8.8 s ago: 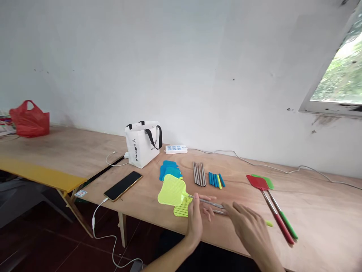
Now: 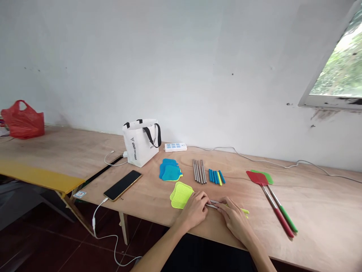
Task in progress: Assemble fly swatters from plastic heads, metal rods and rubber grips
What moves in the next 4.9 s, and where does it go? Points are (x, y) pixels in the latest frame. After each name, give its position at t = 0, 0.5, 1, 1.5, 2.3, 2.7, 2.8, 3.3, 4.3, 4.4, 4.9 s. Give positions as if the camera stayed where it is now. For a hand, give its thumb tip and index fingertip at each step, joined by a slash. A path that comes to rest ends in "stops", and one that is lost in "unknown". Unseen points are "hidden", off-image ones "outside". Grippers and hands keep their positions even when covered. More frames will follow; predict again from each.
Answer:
lime green fly swatter: (210, 205) (227, 193) (259, 192) (259, 194) (259, 194) (258, 194) (259, 195) (260, 196) (268, 196) stops
lime green fly swatter: (212, 202) (228, 191) (262, 190) (264, 193) (264, 194) (264, 194) (264, 195) (266, 196) (271, 196) stops
left hand: (203, 207)/(210, 207) (210, 206)/(218, 205) (212, 208)/(216, 210) stops
right hand: (221, 208)/(211, 204) (241, 202)/(233, 198) (263, 196)/(260, 198) (264, 202)/(264, 201) (265, 205)/(265, 203) (265, 205)/(264, 204) (265, 206)/(266, 207) (265, 207)/(267, 214) (273, 209)/(272, 201) stops

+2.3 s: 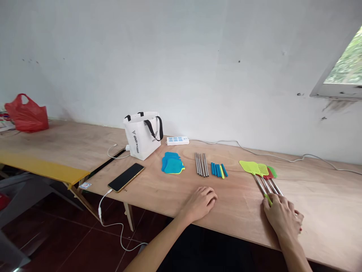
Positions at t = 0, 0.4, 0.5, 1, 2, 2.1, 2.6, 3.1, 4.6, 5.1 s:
lime green fly swatter: (261, 187) (261, 188) (261, 188) (262, 189) (271, 190) stops
lime green fly swatter: (267, 187) (267, 188) (267, 188) (269, 189) (273, 189) (274, 189) (273, 190) (276, 192) stops
lime green swatter head: (180, 172) (180, 172) (180, 172) (180, 172) (180, 172) (180, 172) (180, 172) (180, 172) hidden (178, 162)
left hand: (214, 201)/(218, 202) (214, 201)/(218, 202) (214, 201)/(218, 202) (214, 200)/(218, 202) (214, 200)/(218, 202) (215, 201)/(218, 202) (214, 201)/(218, 202) (215, 200)/(218, 202) (180, 180)/(182, 172) (182, 179)/(179, 170)
right hand: (267, 198)/(267, 196) (267, 198)/(267, 197) (267, 199)/(268, 200) (267, 200)/(269, 206) (275, 202)/(275, 194) (275, 202)/(275, 194) (277, 203)/(275, 194) (256, 195)/(255, 184) (229, 178)/(224, 170) (231, 179)/(224, 168)

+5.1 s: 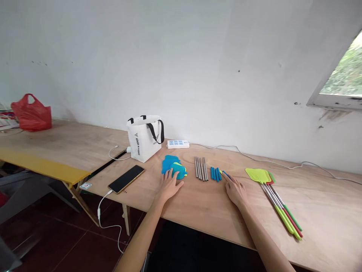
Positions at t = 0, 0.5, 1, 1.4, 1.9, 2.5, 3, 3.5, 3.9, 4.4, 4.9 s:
blue plastic swatter head: (178, 172) (180, 175) (180, 178) (185, 183) (185, 188) (174, 189) (171, 193) stops
lime green swatter head: (178, 165) (181, 168) (182, 171) (187, 175) (188, 179) (179, 181) (181, 184) stops
lime green rubber grip: (225, 177) (228, 178) (231, 195) stops
blue rubber grip: (228, 176) (231, 178) (234, 195) (233, 194) (235, 194) (234, 193) (237, 198) stops
silver metal rod: (206, 168) (206, 168) (206, 168) (206, 168) (206, 168) (206, 168) (206, 169) (207, 174) (207, 173) (212, 184) (217, 205)
silver metal rod: (204, 169) (204, 169) (204, 169) (204, 169) (204, 169) (204, 169) (204, 168) (205, 174) (205, 173) (211, 184) (216, 206)
left hand: (182, 182)/(178, 173) (183, 180)/(181, 175) (183, 178)/(180, 179) (188, 185)/(183, 174) (190, 185)/(183, 181) (203, 194)/(201, 188) (201, 194)/(203, 186) (203, 194)/(204, 187) stops
right hand: (230, 184)/(223, 173) (234, 186)/(229, 180) (242, 203)/(234, 194) (239, 204)/(233, 194) (239, 203)/(234, 191) (240, 206)/(229, 190) (207, 193)/(202, 179) (211, 200)/(206, 188) (208, 189)/(206, 179) (215, 212)/(208, 201) (237, 232)/(225, 225)

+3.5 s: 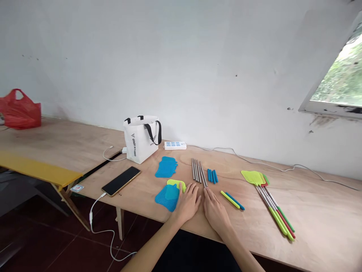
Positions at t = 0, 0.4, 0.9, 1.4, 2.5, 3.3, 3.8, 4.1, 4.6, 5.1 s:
blue rubber grip: (235, 201) (235, 201) (235, 201) (235, 201) (235, 201) (235, 201) (236, 198) (236, 198) (240, 190) (240, 190)
silver metal rod: (204, 176) (203, 174) (209, 186) (214, 207) (212, 201) (212, 201) (211, 196) (212, 197) (214, 201) (214, 202)
silver metal rod: (202, 176) (202, 174) (207, 186) (212, 208) (211, 203) stops
left hand: (200, 196)/(200, 189) (199, 195)/(200, 190) (200, 196)/(201, 191) (200, 196)/(201, 191) (198, 195)/(200, 194) (203, 201)/(204, 201) (203, 203)/(204, 198) (203, 202)/(205, 196) (200, 201)/(204, 198) (203, 202)/(204, 200)
right hand: (207, 202)/(202, 190) (204, 191)/(202, 181) (211, 214)/(204, 203) (232, 234)/(221, 227) (222, 208)/(217, 204) (220, 206)/(219, 207) (219, 207)/(217, 202) (218, 207)/(217, 197) (219, 207)/(219, 202) (218, 208)/(218, 205)

